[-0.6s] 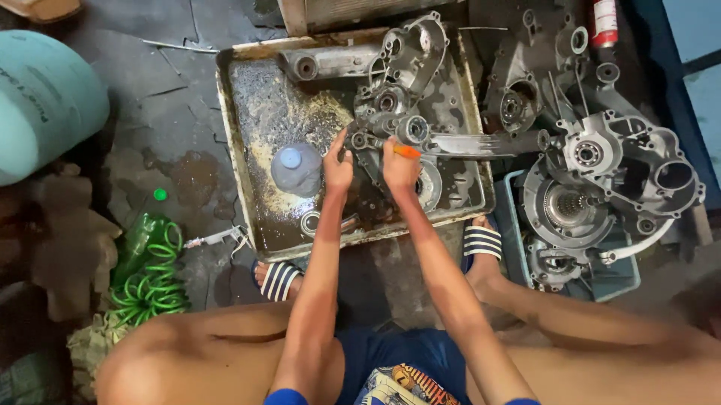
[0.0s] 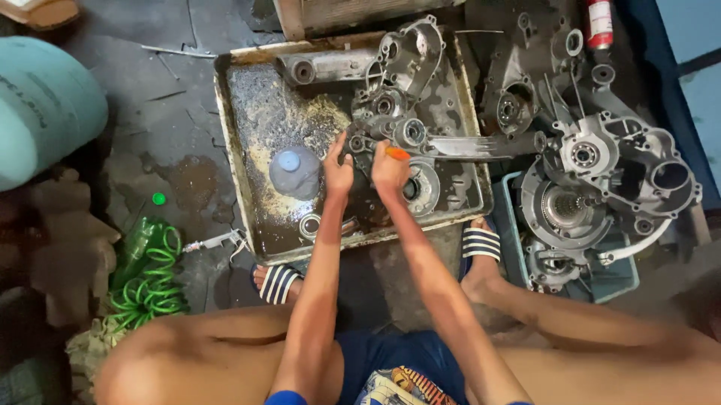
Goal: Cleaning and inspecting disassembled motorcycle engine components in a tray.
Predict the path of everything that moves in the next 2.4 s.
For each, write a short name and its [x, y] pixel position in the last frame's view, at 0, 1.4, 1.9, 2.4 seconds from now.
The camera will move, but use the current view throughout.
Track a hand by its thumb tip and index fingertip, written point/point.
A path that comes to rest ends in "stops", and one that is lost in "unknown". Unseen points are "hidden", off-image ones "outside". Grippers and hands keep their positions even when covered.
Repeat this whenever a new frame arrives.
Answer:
orange-handled cleaning brush: [394, 153] [391, 215] [408, 173] [395, 185]
right hand: [386, 140]/[383, 158] [383, 193]/[378, 212] [397, 150]/[390, 163] [392, 158]/[389, 173]

